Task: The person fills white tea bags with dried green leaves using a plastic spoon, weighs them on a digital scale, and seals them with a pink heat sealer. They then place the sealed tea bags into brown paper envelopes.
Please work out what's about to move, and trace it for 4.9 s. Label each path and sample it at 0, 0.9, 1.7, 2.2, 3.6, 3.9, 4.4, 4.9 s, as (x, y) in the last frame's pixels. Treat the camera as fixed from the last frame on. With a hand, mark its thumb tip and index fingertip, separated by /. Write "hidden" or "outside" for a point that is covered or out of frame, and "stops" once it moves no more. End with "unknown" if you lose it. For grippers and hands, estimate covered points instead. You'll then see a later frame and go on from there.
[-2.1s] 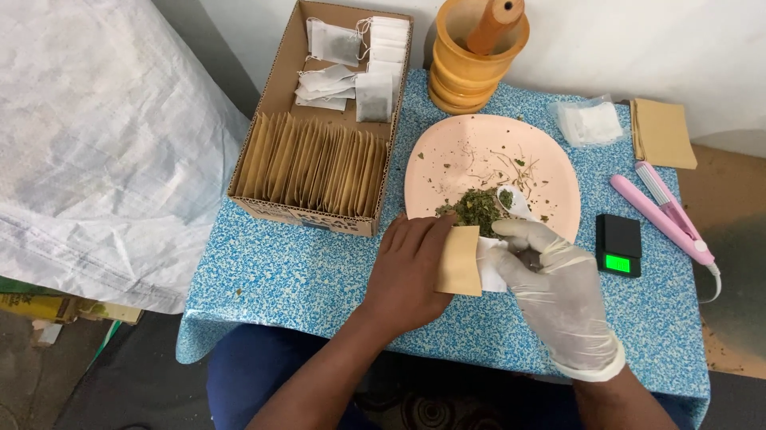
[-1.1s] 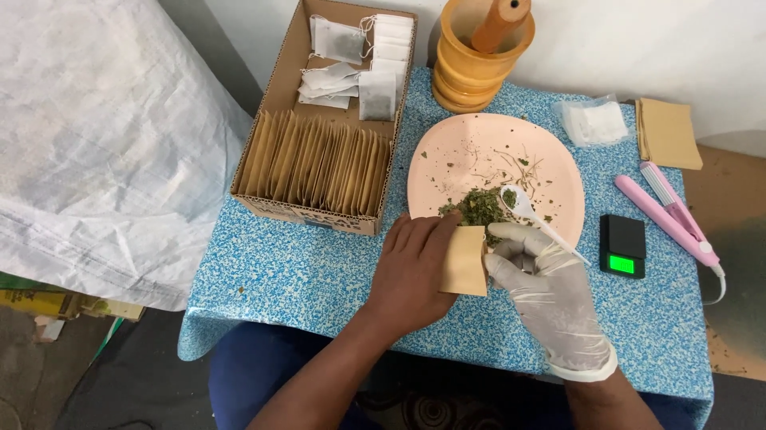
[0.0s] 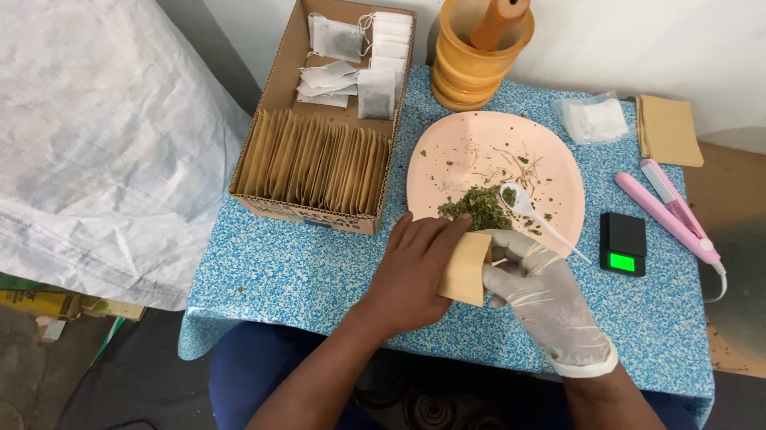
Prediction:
brown paper envelope: (464, 269) (456, 289) (461, 286) (468, 264) (507, 191) (505, 194) (497, 197) (495, 195)
pink heat sealer: (669, 213) (669, 213) (669, 213) (669, 213) (674, 204) (688, 194) (565, 175) (534, 180)
left hand: (449, 292)/(465, 221) (453, 314)/(489, 249) (468, 309)/(490, 238) (479, 309)/(457, 210) (500, 180)/(497, 176) (493, 183)/(484, 188) (488, 187)/(486, 182) (487, 184)/(487, 174)
right hand: (484, 270)/(472, 239) (474, 295)/(473, 287) (491, 304)/(489, 279) (472, 292)/(499, 254) (664, 219)/(693, 187) (683, 214)/(696, 202) (555, 204)/(561, 144) (530, 206)/(540, 162)

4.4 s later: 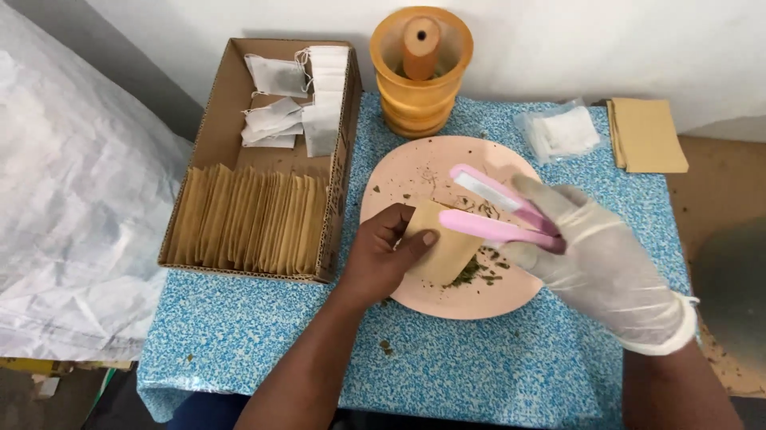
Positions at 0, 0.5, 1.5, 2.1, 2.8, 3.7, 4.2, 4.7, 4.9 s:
pink heat sealer: (512, 219) (479, 223) (477, 225) (475, 225) (476, 224) (474, 225) (469, 226) stops
right hand: (503, 252)/(509, 180) (480, 252)/(488, 202) (476, 247)/(489, 208) (478, 251)/(490, 205) (475, 248)/(488, 209) (474, 244)/(488, 210) (467, 243)/(487, 208) stops

